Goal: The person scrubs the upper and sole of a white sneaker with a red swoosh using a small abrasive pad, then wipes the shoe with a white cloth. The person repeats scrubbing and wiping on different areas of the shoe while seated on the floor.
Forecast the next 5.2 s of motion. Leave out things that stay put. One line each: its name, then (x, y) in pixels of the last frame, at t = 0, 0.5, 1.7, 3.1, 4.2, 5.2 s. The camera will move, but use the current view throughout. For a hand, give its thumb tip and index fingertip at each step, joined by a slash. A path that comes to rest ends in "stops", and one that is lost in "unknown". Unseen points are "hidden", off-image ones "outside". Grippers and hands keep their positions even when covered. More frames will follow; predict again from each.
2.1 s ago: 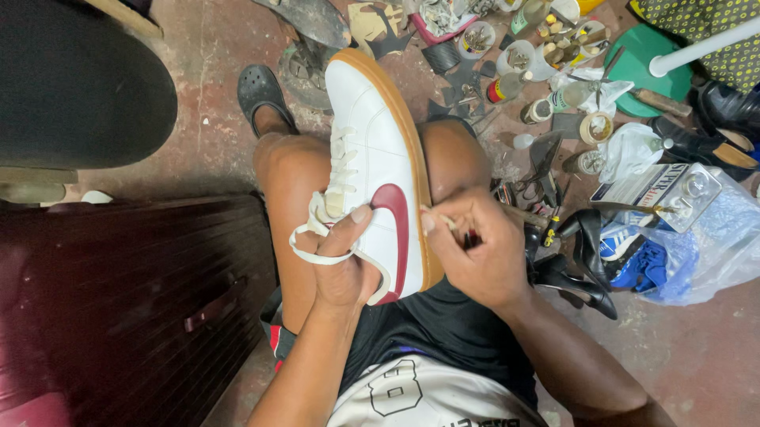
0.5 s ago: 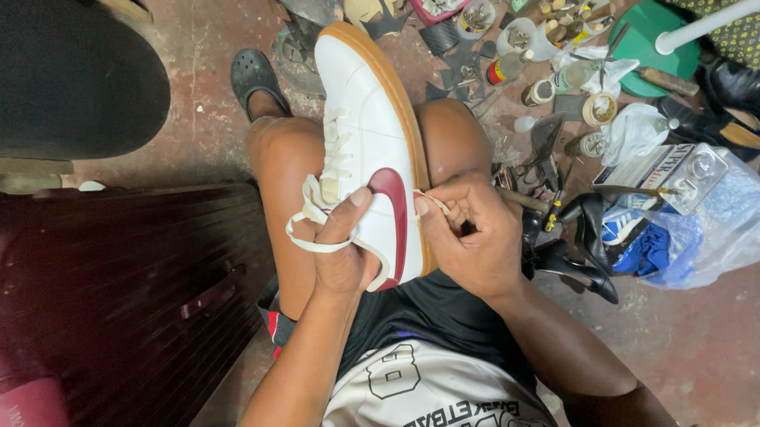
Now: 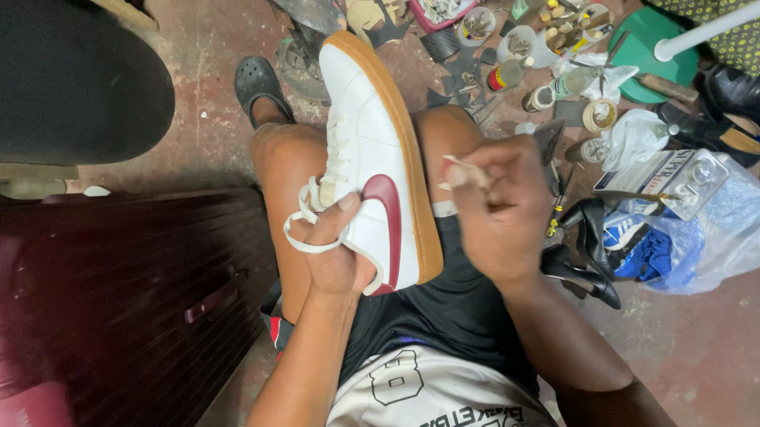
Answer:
white sneaker with red swoosh: (375, 166) (394, 198) (384, 176) (376, 178) (376, 178) (375, 184)
small red and tan abrasive pad: (461, 173) hidden (449, 213) (431, 226) (434, 210) (433, 157)
left hand: (353, 198)/(357, 151) (340, 200)/(393, 174) (367, 213)/(377, 167) (394, 234)/(384, 196) (392, 235)/(386, 194) (391, 234)/(385, 185)
right hand: (458, 171)/(474, 169) (461, 225)/(428, 194) (441, 224)/(451, 203) (423, 220)/(425, 210) (432, 206)/(434, 204) (421, 158)/(423, 150)

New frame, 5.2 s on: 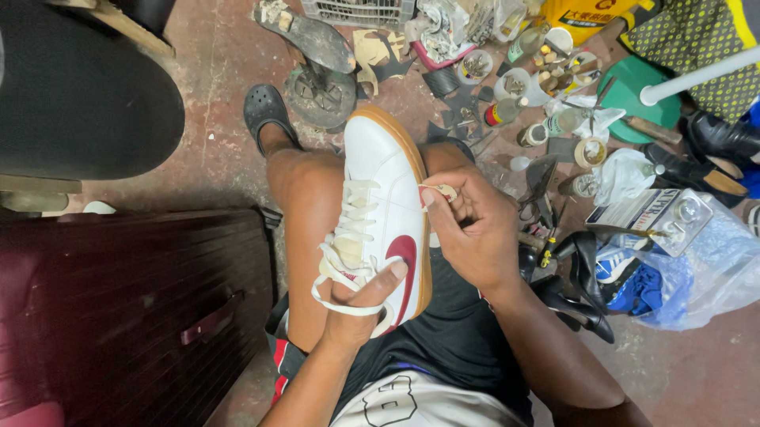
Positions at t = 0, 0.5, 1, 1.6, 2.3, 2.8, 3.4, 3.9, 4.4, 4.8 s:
white sneaker with red swoosh: (382, 219) (383, 223) (384, 218) (384, 222) (375, 216) (320, 185) (337, 176) (348, 160) (395, 170) (396, 206)
small red and tan abrasive pad: (437, 192) (430, 141) (436, 160) (432, 161) (496, 150) (527, 245) (543, 170) stops
white cloth strip: hidden hidden hidden hidden hidden (488, 206) (466, 196) (504, 206) (626, 249) (668, 262)
left hand: (398, 269)/(392, 220) (402, 269)/(397, 224) (401, 267)/(396, 225) (404, 269)/(397, 225) (388, 269)/(362, 219) (335, 216)/(304, 181) (342, 179)/(311, 148) (347, 185)/(317, 153) (394, 186)/(378, 135) (369, 208)/(390, 159)
right hand: (426, 195)/(428, 187) (416, 138)/(413, 131) (420, 161)/(420, 149) (422, 166)/(418, 156) (501, 144)/(498, 130) (528, 242)/(526, 240) (464, 205)/(472, 192) (497, 221)/(501, 222) (615, 234)/(617, 236) (652, 243)/(655, 234)

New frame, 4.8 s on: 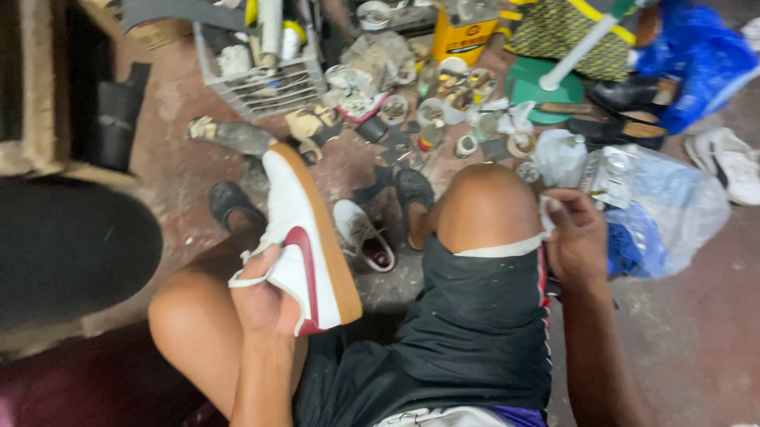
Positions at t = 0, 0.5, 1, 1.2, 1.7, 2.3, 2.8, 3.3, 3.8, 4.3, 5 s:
white sneaker with red swoosh: (303, 243) (319, 229) (334, 219) (339, 214) (352, 200) (350, 191) (372, 184) (373, 184) (371, 180) (383, 150) (380, 151)
white cloth strip: (547, 216) (539, 235) (508, 245) (511, 237) (514, 204) (463, 202) (440, 210) (408, 181) (404, 183) (422, 151) (471, 133)
left hand: (274, 252)/(290, 208) (290, 218)/(323, 201) (307, 196)/(329, 189) (316, 192)/(340, 188) (351, 195)/(357, 198) (351, 197)/(349, 207) (363, 189)/(366, 192) (363, 195)/(365, 194) (366, 192)/(368, 189) (370, 171)/(373, 163) (340, 184)/(351, 150)
right hand: (551, 203)/(551, 195) (556, 218)/(556, 221) (525, 230)/(526, 232) (527, 226)/(525, 229) (523, 205)/(517, 200) (502, 187)/(495, 192) (401, 187)/(402, 191) (396, 189)/(396, 190) (394, 190)/(393, 191) (411, 163)/(410, 162) (443, 144)/(439, 145)

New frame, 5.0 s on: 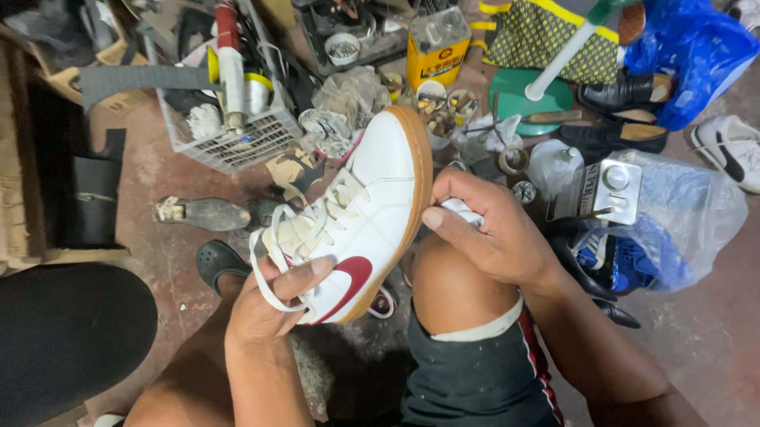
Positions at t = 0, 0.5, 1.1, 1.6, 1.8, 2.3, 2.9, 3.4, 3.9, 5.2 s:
white sneaker with red swoosh: (362, 219) (341, 289) (301, 292) (290, 278) (273, 272) (279, 277) (272, 280) (256, 281) (237, 297) (329, 220)
white cloth strip: (461, 213) (458, 305) (337, 361) (321, 323) (309, 377) (311, 330) (314, 353) (316, 332) (346, 384) (418, 238)
left hand: (321, 268)/(330, 220) (296, 338)/(308, 267) (260, 328)/(284, 262) (250, 316)/(276, 257) (238, 308)/(268, 258) (241, 309)/(268, 261) (235, 310)/(261, 260) (217, 302)/(251, 257) (199, 321)/(240, 267) (328, 228)/(330, 235)
right hand: (430, 215)/(426, 213) (453, 285)/(454, 253) (343, 357)/(334, 350) (322, 318)/(314, 309) (321, 378)/(309, 374) (309, 325)/(300, 318) (317, 344)/(305, 340) (321, 312)/(316, 306) (376, 347)/(372, 342) (447, 234)/(447, 242)

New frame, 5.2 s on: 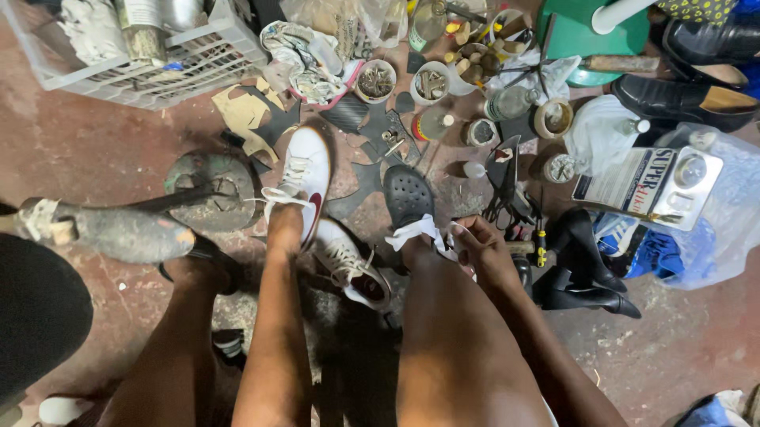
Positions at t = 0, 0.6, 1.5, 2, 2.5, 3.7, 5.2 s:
white cloth strip: (422, 234) (419, 218) (425, 235) (436, 228) (424, 237) (429, 200) (413, 214)
clear glass bottle: (511, 102) (511, 102) (511, 102) (511, 102) (511, 102) (468, 173) (393, 199)
left hand: (300, 195)/(303, 200) (278, 215)/(273, 220) (368, 221)/(361, 218) (372, 222)/(361, 216) (367, 226)/(358, 219) (439, 210)/(428, 158) (402, 230)/(384, 188)
right hand: (458, 229)/(456, 236) (436, 170)/(434, 174) (461, 188)/(474, 181) (489, 155)/(501, 152) (525, 159)/(527, 174) (501, 179)/(508, 174) (423, 203)/(420, 187)

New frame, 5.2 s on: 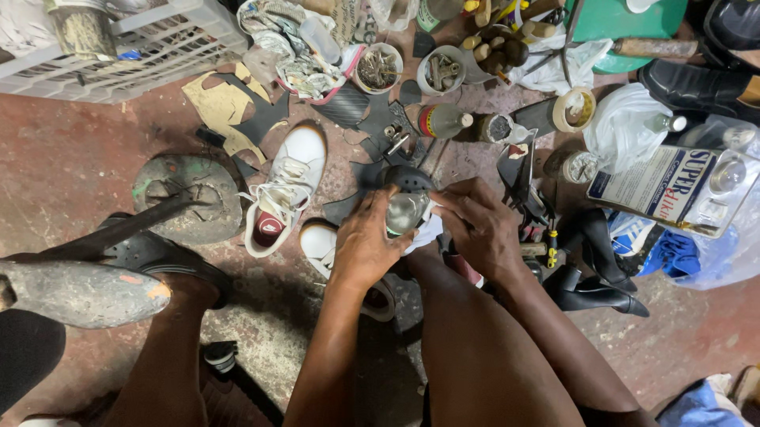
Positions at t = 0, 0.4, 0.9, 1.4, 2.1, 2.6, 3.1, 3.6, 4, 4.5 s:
white sneaker with red swoosh: (285, 190) (285, 190) (285, 190) (285, 190) (285, 190) (298, 184) (285, 201) outside hidden hidden
white cloth strip: (427, 228) (430, 226) (426, 227) (420, 227) (433, 228) (442, 224) (461, 228) (710, 356) outside outside
clear glass bottle: (405, 211) (406, 213) (391, 222) (383, 214) (357, 154) (362, 140) (362, 140) hidden hidden hidden
left hand: (412, 236)/(392, 187) (409, 236)/(392, 188) (391, 254)/(380, 198) (383, 245)/(372, 198) (369, 168)/(345, 133) (284, 215)/(271, 220) (282, 213)/(269, 214) outside/(294, 362) outside outside
right hand: (439, 213)/(437, 194) (447, 203)/(443, 194) (430, 199)/(426, 190) (416, 199)/(414, 195) (459, 216)/(452, 213) (473, 221)/(465, 222) (538, 257)/(527, 257) (742, 341)/(737, 318) outside outside

